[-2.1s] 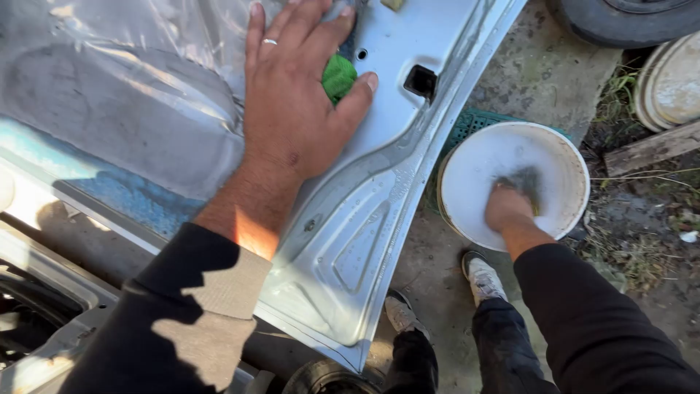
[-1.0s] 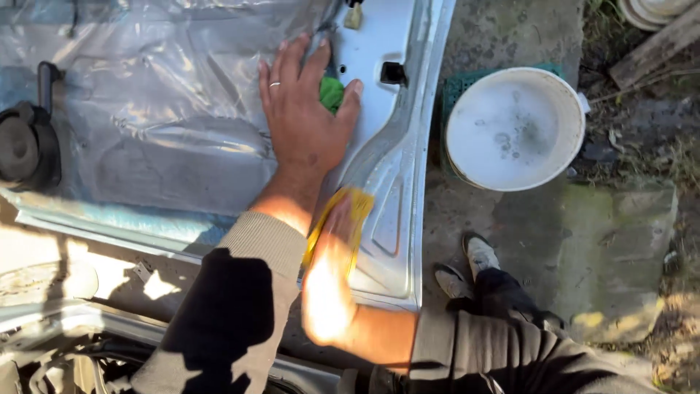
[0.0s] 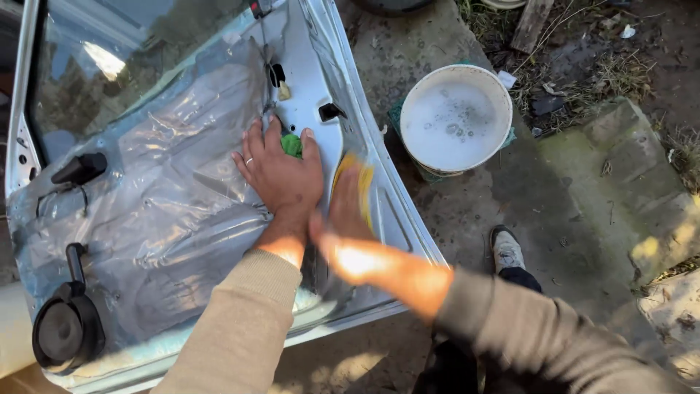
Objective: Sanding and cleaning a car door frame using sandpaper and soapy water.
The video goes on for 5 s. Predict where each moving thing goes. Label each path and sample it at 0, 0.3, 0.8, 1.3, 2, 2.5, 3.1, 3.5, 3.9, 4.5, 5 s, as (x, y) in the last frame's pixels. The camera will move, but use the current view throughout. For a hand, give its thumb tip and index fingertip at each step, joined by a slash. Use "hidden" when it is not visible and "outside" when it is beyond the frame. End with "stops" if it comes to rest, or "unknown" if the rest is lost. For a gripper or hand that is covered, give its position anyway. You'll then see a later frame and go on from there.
yellow sandpaper sheet: (352, 188) (360, 154) (347, 154) (362, 143) (352, 138) (357, 142) (359, 139) (368, 145) (361, 141) (354, 102) (365, 200)
right hand: (311, 212)/(345, 172) (323, 181)/(350, 136) (301, 190)/(338, 135) (328, 152)/(350, 126) (342, 122)/(342, 105) (338, 119)/(344, 113) (342, 112)/(340, 108) (351, 121)/(351, 114) (345, 170)/(353, 131) (346, 118)/(344, 87) (323, 239)/(354, 191)

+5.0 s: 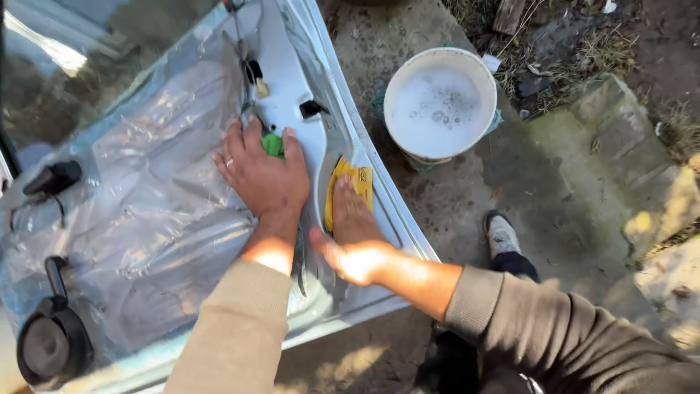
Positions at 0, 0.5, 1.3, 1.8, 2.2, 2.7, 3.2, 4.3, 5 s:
yellow sandpaper sheet: (350, 192) (365, 194) (359, 195) (376, 219) (355, 264) (347, 247) (336, 161) (335, 212) (355, 179)
right hand: (308, 234)/(339, 182) (338, 261)/(349, 194) (353, 207)/(343, 188) (344, 297)/(349, 219) (340, 339)/(326, 260) (308, 317)/(325, 236) (295, 209)/(323, 148) (298, 245)/(298, 218) (320, 180)/(343, 166)

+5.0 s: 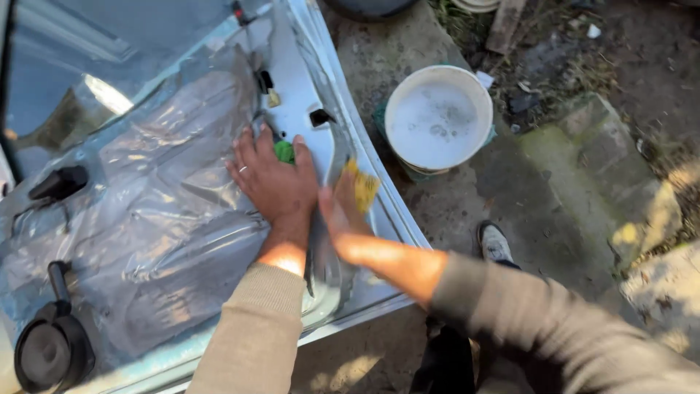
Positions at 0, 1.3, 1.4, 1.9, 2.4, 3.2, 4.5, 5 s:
yellow sandpaper sheet: (359, 188) (359, 152) (349, 188) (340, 208) (332, 131) (342, 34) (339, 48) (316, 11)
right hand: (327, 188)/(347, 175) (339, 168)/(357, 143) (324, 214)/(345, 176) (312, 249)/(333, 202) (300, 173)/(327, 120) (333, 105)/(324, 62) (327, 64)/(314, 57) (317, 117)/(315, 66)

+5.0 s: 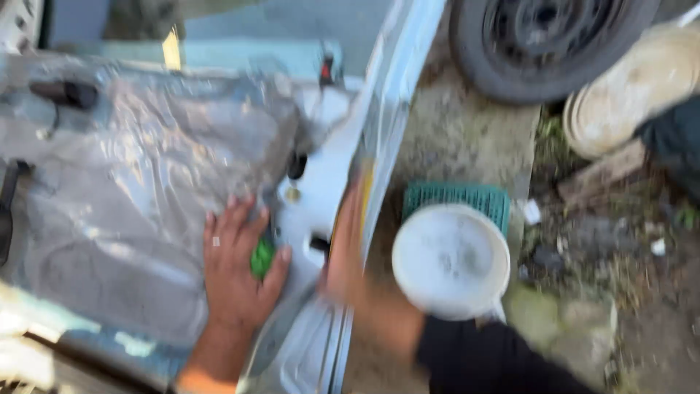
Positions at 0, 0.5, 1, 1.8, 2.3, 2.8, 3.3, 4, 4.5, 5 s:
yellow sandpaper sheet: (364, 192) (343, 167) (352, 216) (368, 204) stops
green cloth: (261, 257) (265, 257) (264, 256) (260, 256) (259, 254) (283, 273) (306, 261) (384, 252) (349, 244) (352, 242)
left hand: (289, 253)/(269, 212) (291, 252)/(272, 210) (289, 250)/(271, 210) (288, 250)/(271, 213) (288, 250)/(267, 209) (296, 304)/(211, 243) (307, 282)/(273, 256) (315, 285)/(272, 229) (328, 279)/(282, 212) (328, 283)/(286, 214)
right hand: (309, 251)/(348, 191) (311, 238)/(345, 159) (327, 251)/(352, 197) (348, 238)/(352, 212) (355, 258)/(358, 249) (314, 296)/(326, 290) (336, 249)/(345, 237) (372, 260)/(375, 238) (335, 245)/(340, 234) (336, 244)/(338, 233)

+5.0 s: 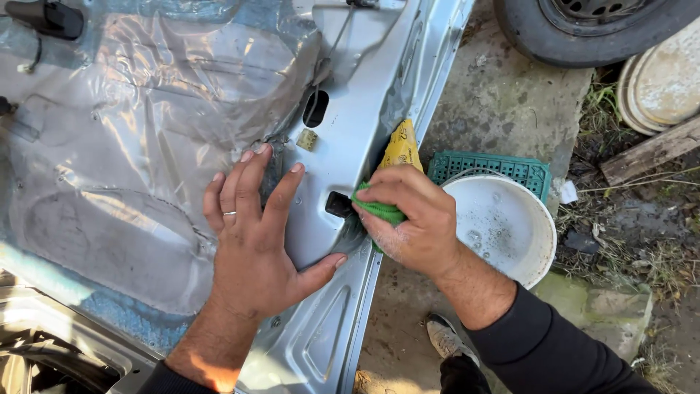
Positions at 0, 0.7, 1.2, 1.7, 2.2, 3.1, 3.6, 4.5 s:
green cloth: (380, 208) (382, 213) (383, 208) (388, 203) (385, 208) (387, 212) (383, 208) (375, 235)
right hand: (359, 210)/(363, 196) (365, 214)/(368, 202) (360, 212)/(367, 198) (372, 213)/(375, 196) (365, 208)/(370, 201) (373, 213)/(375, 202) (364, 210)/(369, 199) (358, 239)/(354, 219)

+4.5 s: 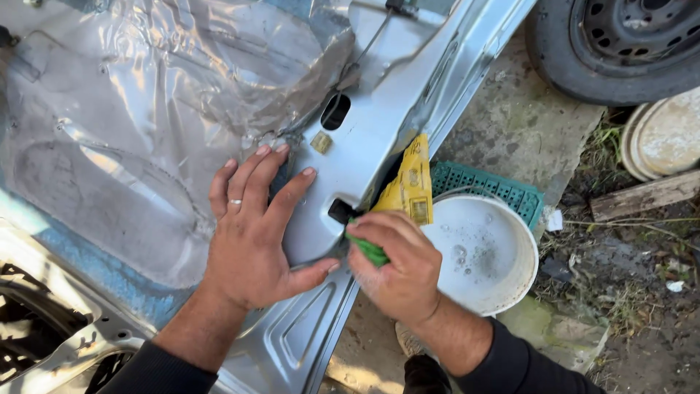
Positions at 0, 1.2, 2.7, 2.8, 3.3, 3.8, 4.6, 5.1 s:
green cloth: (369, 247) (377, 244) (385, 237) (390, 238) (389, 233) (381, 239) (378, 239) (387, 233)
right hand: (351, 247)/(351, 229) (347, 246)/(356, 230) (368, 234)/(365, 225) (376, 238)/(380, 226) (356, 240)/(355, 232) (352, 248)/(352, 232) (353, 246)/(367, 224) (364, 240)/(370, 224)

